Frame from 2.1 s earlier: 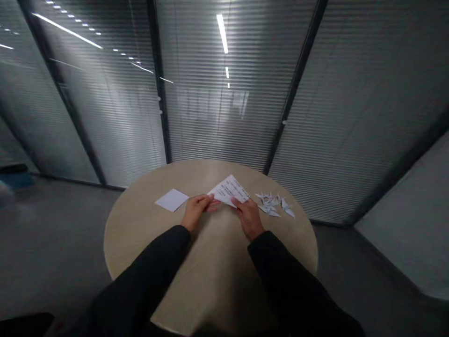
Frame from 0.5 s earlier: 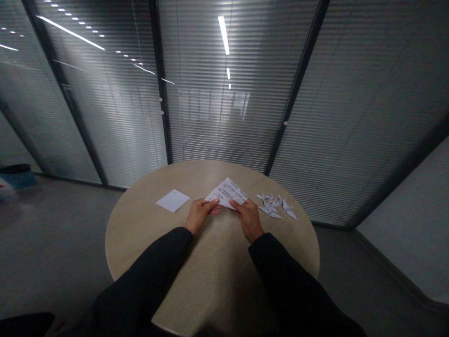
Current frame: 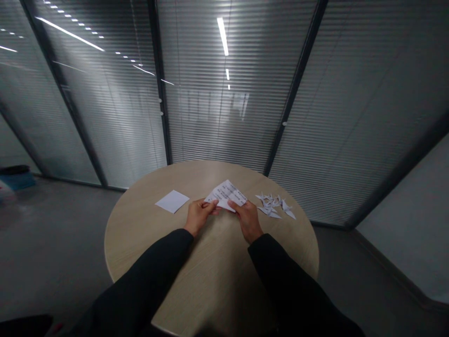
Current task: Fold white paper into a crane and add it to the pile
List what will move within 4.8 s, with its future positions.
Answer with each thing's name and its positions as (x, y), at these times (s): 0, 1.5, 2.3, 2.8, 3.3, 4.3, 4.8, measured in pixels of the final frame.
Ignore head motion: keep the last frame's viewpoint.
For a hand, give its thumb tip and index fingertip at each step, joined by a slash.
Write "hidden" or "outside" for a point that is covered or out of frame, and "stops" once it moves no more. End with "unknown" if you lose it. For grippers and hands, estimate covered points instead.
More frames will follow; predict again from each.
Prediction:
folded white paper with printed text: (227, 195) (224, 195) (219, 194) (225, 210) (217, 212) (213, 214) (213, 216)
left hand: (222, 200)/(220, 203) (222, 201)/(219, 204) (215, 198)/(210, 205) (220, 208)/(221, 209) (213, 199)/(215, 206) stops
right hand: (228, 201)/(228, 195) (222, 206)/(223, 199) (221, 207)/(220, 202) (229, 202)/(227, 201) (226, 206)/(221, 199) (219, 210)/(219, 201) (214, 215)/(213, 218)

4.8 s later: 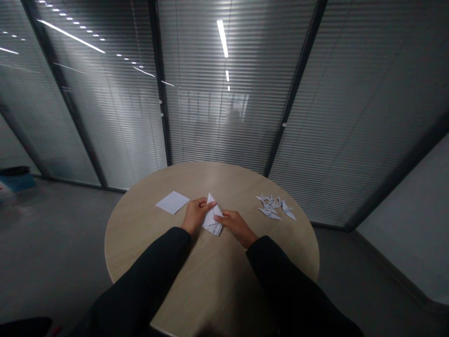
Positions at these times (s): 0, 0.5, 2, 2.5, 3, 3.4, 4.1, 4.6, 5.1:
right hand: (214, 216)/(213, 219) (213, 218)/(214, 218) (216, 216)/(216, 220) (211, 221)/(212, 223) (210, 224)/(210, 225) (210, 226)/(210, 228) (211, 225)/(210, 227) (211, 222)/(212, 223) (211, 221)/(212, 224)

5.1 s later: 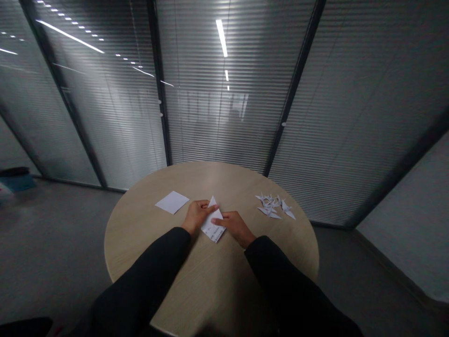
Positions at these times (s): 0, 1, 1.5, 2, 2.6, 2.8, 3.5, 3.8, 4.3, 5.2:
folded white paper with printed text: (213, 222) (211, 220) (213, 222) (210, 221) (209, 217) (209, 216) (208, 215) (213, 210) (215, 213) (224, 217)
left hand: (220, 206)/(214, 212) (218, 206)/(214, 210) (220, 205)/(215, 210) (216, 199)/(210, 208) (211, 197)/(206, 204) (211, 196)/(208, 202) (206, 194)/(204, 196) (205, 194)/(204, 201) (202, 194)/(202, 198) (221, 217)/(222, 206)
right hand: (211, 221)/(211, 223) (215, 214)/(215, 223) (217, 211)/(219, 222) (215, 213)/(213, 220) (216, 213)/(216, 222) (217, 213)/(217, 222) (218, 211)/(216, 214) (221, 209)/(221, 214) (223, 208)/(223, 213) (227, 204)/(228, 212)

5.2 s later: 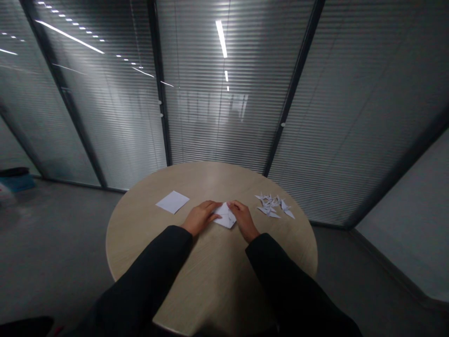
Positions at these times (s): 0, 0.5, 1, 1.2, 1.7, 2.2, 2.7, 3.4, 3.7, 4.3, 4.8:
folded white paper with printed text: (224, 216) (222, 213) (216, 214) (214, 209) (212, 203) (212, 200) (210, 199) (215, 196) (217, 197) (222, 195) (221, 197)
left hand: (221, 216)/(222, 205) (217, 209)/(222, 201) (217, 210)/(213, 212) (216, 206)/(212, 207) (209, 203)/(211, 200) (208, 201)/(209, 197) (207, 198)/(211, 195) (208, 197)/(213, 194) (209, 196)/(216, 194) (220, 205)/(219, 197) (219, 203)/(217, 200)
right hand: (227, 203)/(228, 211) (228, 203)/(227, 198) (225, 207)/(219, 202) (221, 220)/(208, 208) (214, 222)/(213, 216) (213, 220)/(211, 221) (214, 221)/(207, 216) (221, 208)/(219, 209) (223, 206)/(228, 204) (226, 204)/(230, 198) (225, 204)/(226, 199)

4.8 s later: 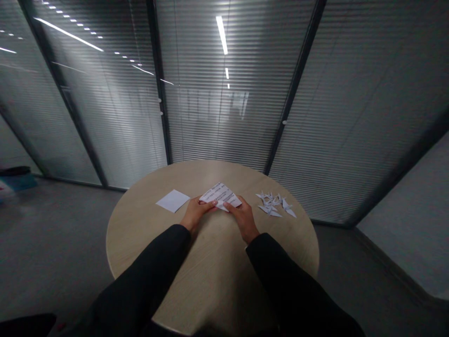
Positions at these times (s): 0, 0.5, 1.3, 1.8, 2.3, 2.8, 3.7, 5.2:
left hand: (219, 202)/(218, 199) (213, 197)/(213, 196) (212, 196)/(213, 197) (216, 199)/(214, 203) (215, 198)/(214, 200) (213, 196)/(211, 197) (216, 198)/(217, 199) (220, 202)/(219, 204)

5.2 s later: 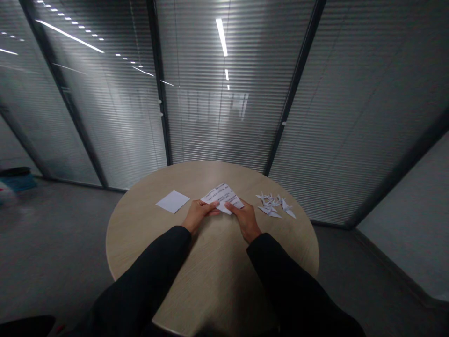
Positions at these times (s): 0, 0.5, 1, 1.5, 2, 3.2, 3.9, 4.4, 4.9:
folded white paper with printed text: (223, 198) (224, 201) (223, 203) (222, 201) (222, 201) (218, 210) (215, 211) (214, 213) (216, 218)
left hand: (221, 202)/(220, 204) (220, 203)/(217, 205) (222, 207)/(217, 212) (224, 210)/(222, 212) (224, 210)/(221, 213) (213, 198)/(216, 202) (207, 191)/(206, 203) (216, 200)/(213, 203) (220, 203)/(216, 203)
right hand: (227, 203)/(226, 199) (223, 207)/(222, 203) (222, 209)/(221, 205) (223, 207)/(222, 206) (223, 208)/(222, 206) (224, 204)/(223, 197) (223, 213)/(212, 205) (220, 208)/(219, 201) (215, 214)/(216, 215)

